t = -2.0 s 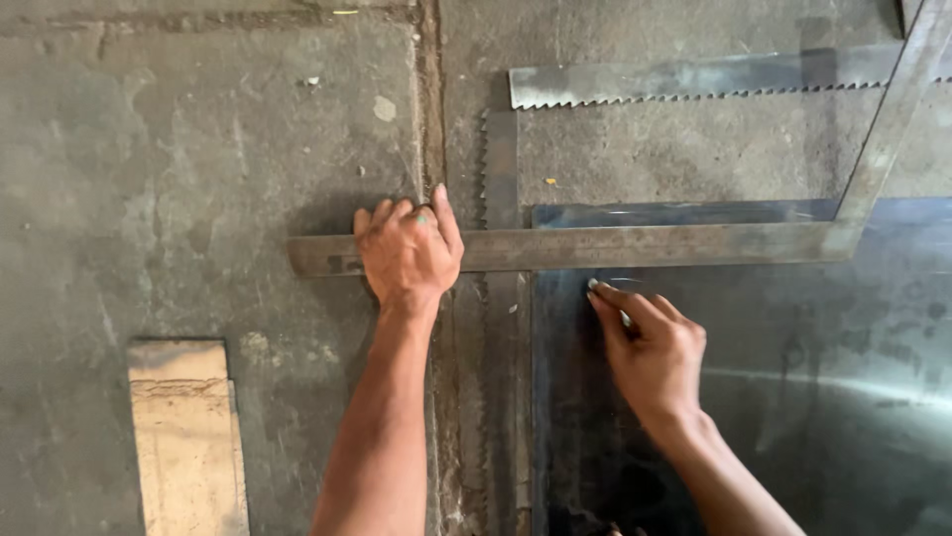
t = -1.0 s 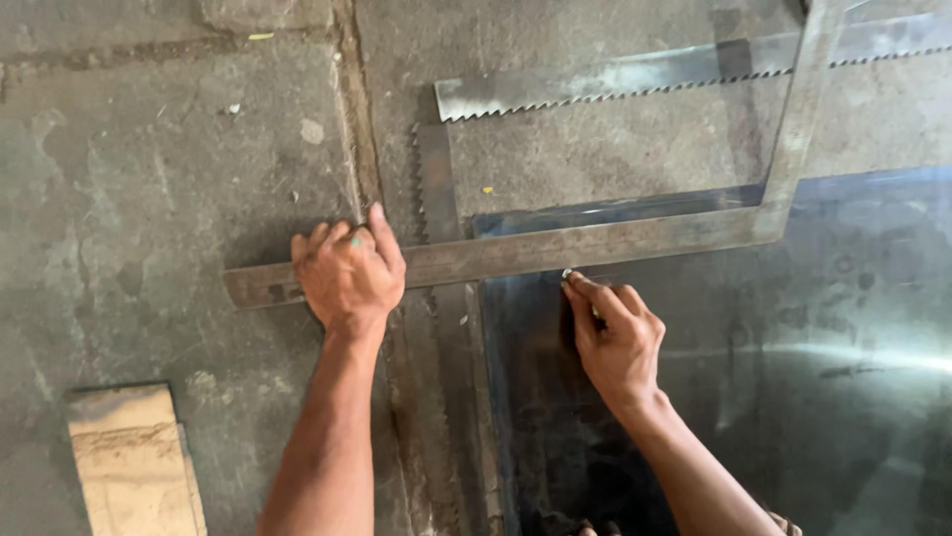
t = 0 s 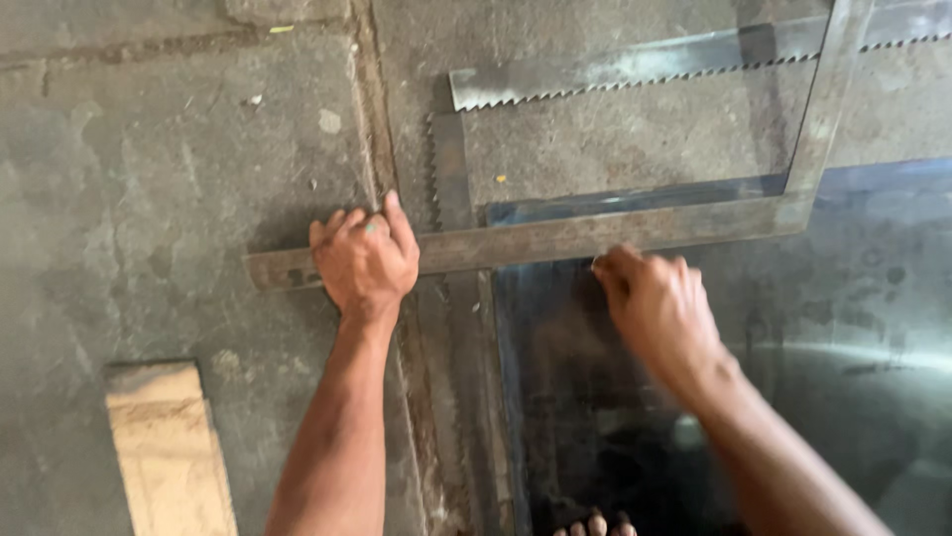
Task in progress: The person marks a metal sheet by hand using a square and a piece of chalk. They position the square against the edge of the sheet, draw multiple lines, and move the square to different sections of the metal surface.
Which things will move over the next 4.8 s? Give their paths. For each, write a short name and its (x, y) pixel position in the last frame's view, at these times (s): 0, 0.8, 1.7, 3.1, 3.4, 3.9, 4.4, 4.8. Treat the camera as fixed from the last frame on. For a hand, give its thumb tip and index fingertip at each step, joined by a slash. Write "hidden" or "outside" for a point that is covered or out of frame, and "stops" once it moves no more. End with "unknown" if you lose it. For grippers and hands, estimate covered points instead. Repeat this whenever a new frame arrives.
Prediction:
L-shaped steel square: (580, 238) (552, 256) (554, 261) (555, 274) stops
small piece of chalk: (598, 262) (634, 227) (511, 293) hidden (564, 297) (572, 298) (579, 300) (563, 313)
left hand: (392, 198)/(385, 236) (393, 228)/(386, 263) (399, 236)/(391, 269) (399, 243)/(390, 277) stops
right hand: (607, 274)/(608, 274) (612, 268)/(642, 220) (515, 302)/(518, 290) (554, 361)/(560, 352) (566, 308)/(570, 296) (574, 386)/(569, 383) (582, 309)/(586, 297) (581, 408)/(579, 394)

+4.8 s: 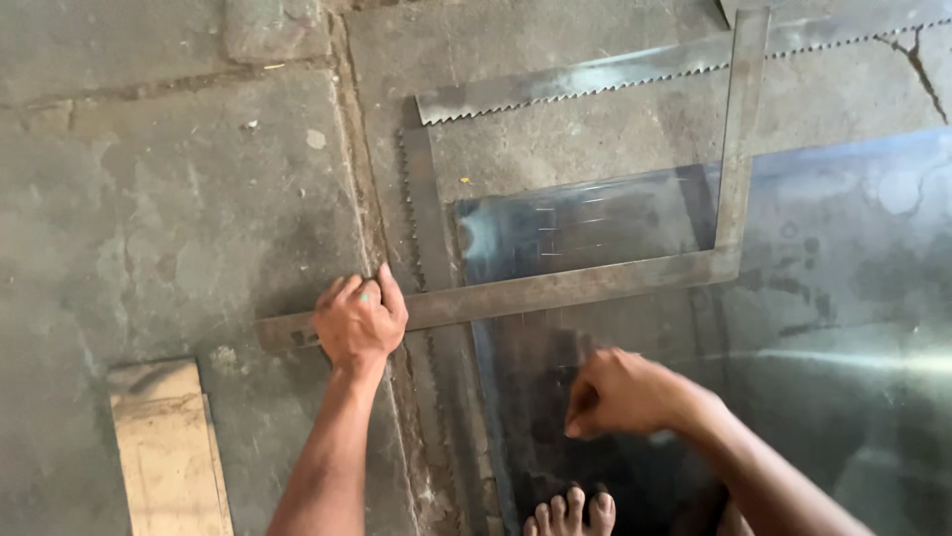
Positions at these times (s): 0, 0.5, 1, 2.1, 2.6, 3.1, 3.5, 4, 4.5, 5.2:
L-shaped steel square: (543, 292) (421, 399) (383, 386) (407, 365) (385, 394) (372, 403) (360, 399) (367, 391) (372, 398) (381, 393)
small piece of chalk: (551, 327) (534, 343) (517, 358) hidden hidden hidden (498, 377) (505, 368) (510, 379) hidden
left hand: (385, 264)/(379, 298) (245, 385)/(242, 404) (345, 413)/(315, 374) (400, 388)/(363, 329) (535, 340)/(521, 220) (468, 356)/(436, 306) (329, 427)/(302, 388) (340, 421)/(315, 381) (346, 427)/(321, 385) (540, 351)/(533, 280)
right hand: (572, 418)/(571, 405) (580, 392)/(574, 335) (513, 376)/(514, 334) (569, 334)/(571, 288) (562, 238)/(558, 197) (574, 301)/(570, 286) (489, 399)/(494, 352) (497, 385)/(502, 343) (506, 396)/(514, 354) (577, 258)/(570, 217)

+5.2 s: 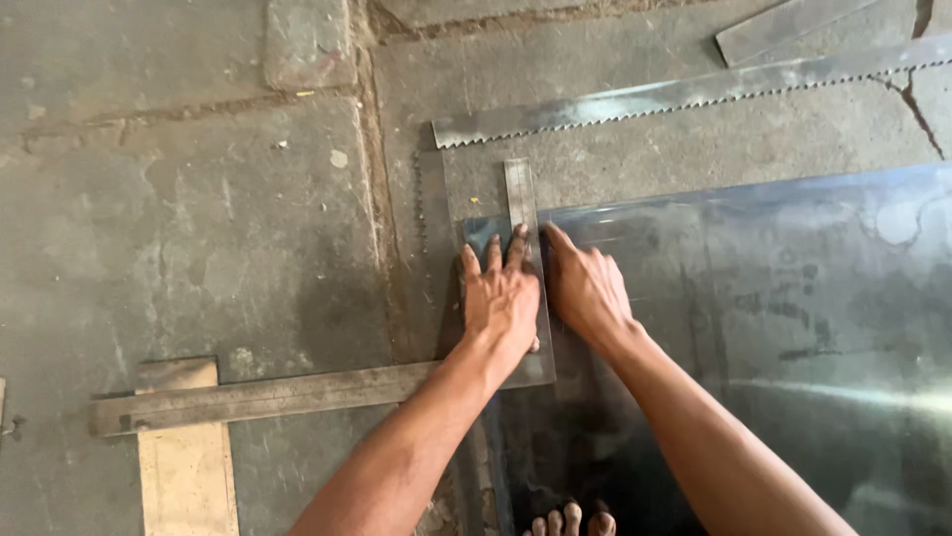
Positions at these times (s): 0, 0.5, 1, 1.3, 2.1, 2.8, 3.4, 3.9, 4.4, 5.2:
L-shaped steel square: (364, 387) (362, 403) (319, 420) (316, 413) (319, 415) (311, 435) (312, 440) (311, 453) (280, 454) (282, 441)
small piece of chalk: hidden hidden (458, 403) (458, 398) (460, 401) hidden hidden hidden hidden (419, 425)
left hand: (524, 352)/(518, 284) (463, 366)/(431, 315) (326, 447)/(296, 407) (329, 445)/(298, 405) (329, 446)/(304, 402) (476, 338)/(452, 270) (488, 367)/(463, 257) (475, 377)/(455, 277) (271, 479)/(242, 438) (277, 470)/(248, 428)
right hand: (559, 260)/(552, 222) (562, 351)/(561, 338) (454, 420)/(457, 374) (454, 413)/(461, 369) (455, 417)/(463, 374) (460, 424)/(469, 383) (517, 347)/(521, 317) (521, 383)/(521, 349) (407, 454)/(413, 408) (415, 438)/(421, 400)

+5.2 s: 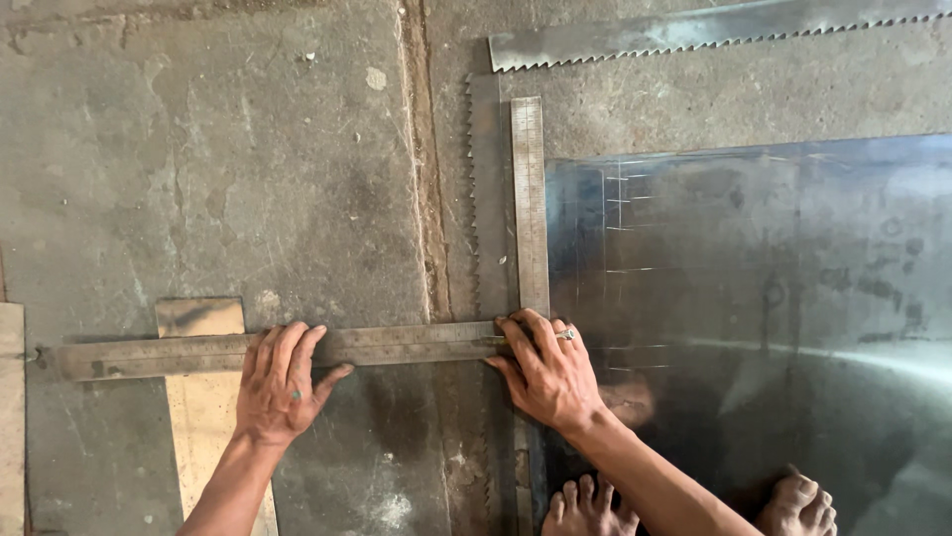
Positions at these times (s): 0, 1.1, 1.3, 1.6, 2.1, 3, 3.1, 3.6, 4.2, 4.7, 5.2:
L-shaped steel square: (357, 345) (355, 355) (358, 355) (362, 346) (346, 353) (636, 334) (634, 337) (626, 345) (618, 346) (621, 348) (628, 354)
small piece of chalk: (501, 344) hidden hidden hidden hidden hidden hidden (612, 319) (605, 324) (611, 327) hidden
left hand: (346, 370)/(317, 327) (528, 309)/(527, 177) (527, 306)/(523, 178) (529, 306)/(529, 195) (246, 376)/(253, 346) (471, 372)/(443, 326) (471, 375)/(443, 327) (474, 378)/(453, 331) (471, 378)/(452, 330) (475, 384)/(456, 333) (476, 386)/(456, 341)
right hand: (495, 356)/(506, 319) (527, 364)/(529, 328) (579, 337)/(578, 302) (573, 257)/(564, 225) (583, 365)/(572, 341) (751, 353)/(762, 302) (751, 357)/(761, 306) (638, 336)/(618, 318) (626, 335)/(614, 322) (638, 339)/(616, 324) (685, 364)/(666, 320)

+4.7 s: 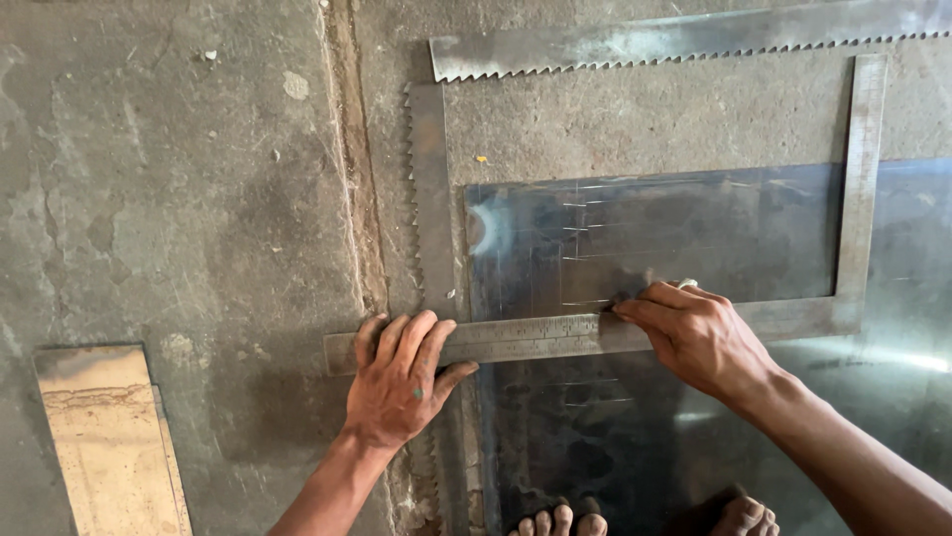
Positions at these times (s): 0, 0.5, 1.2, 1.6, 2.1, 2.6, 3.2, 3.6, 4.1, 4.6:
L-shaped steel square: (625, 331) (631, 336) (641, 296) (636, 296) (633, 305) (642, 313) (638, 297) (636, 346) (619, 454) (566, 383)
left hand: (472, 374)/(448, 322) (473, 377)/(448, 330) (459, 341)/(431, 291) (459, 338)/(431, 289) (461, 346)/(435, 294) (465, 356)/(430, 302) (514, 365)/(458, 339) (473, 392)/(425, 355) (443, 394)/(404, 371) (377, 386)/(337, 358)
right hand: (641, 319)/(618, 305) (688, 342)/(668, 298) (714, 312)/(733, 261) (724, 320)/(742, 266) (697, 327)/(687, 276) (621, 303)/(590, 285) (762, 276)/(803, 216) (734, 342)/(800, 282) (671, 460)/(715, 418) (680, 416)/(743, 364)

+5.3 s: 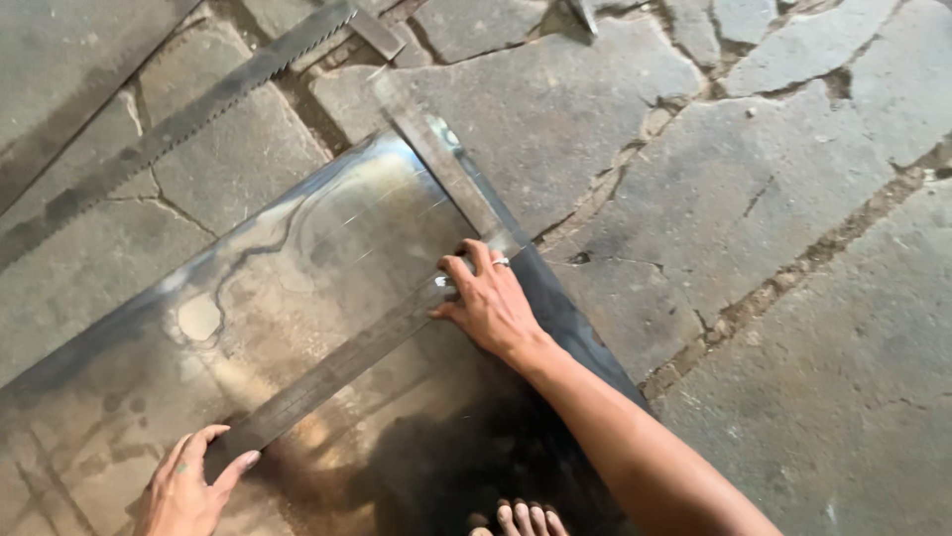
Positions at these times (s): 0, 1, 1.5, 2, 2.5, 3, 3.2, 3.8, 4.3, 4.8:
L-shaped steel square: (372, 345) (425, 317) (420, 307) (418, 307) (410, 309) (281, 442) (262, 441) (286, 447) (301, 466) (302, 503)
small piece of chalk: (442, 280) (433, 362) (412, 358) (409, 337) hidden hidden hidden hidden hidden (434, 339)
left hand: (246, 454)/(216, 430) (287, 415)/(264, 383) (290, 405)/(267, 374) (298, 399)/(272, 371) (304, 415)/(284, 375) (261, 493)/(214, 453) (264, 474)/(223, 450) (281, 485)/(242, 457) (295, 496)/(245, 462) (421, 415)/(399, 336)
right hand: (435, 317)/(441, 265) (449, 373)/(434, 349) (419, 364)/(412, 335) (413, 346)/(414, 336) (467, 322)/(464, 264) (394, 400)/(382, 359) (393, 395)/(380, 356) (406, 406)/(395, 369) (422, 408)/(410, 366) (459, 371)/(442, 332)

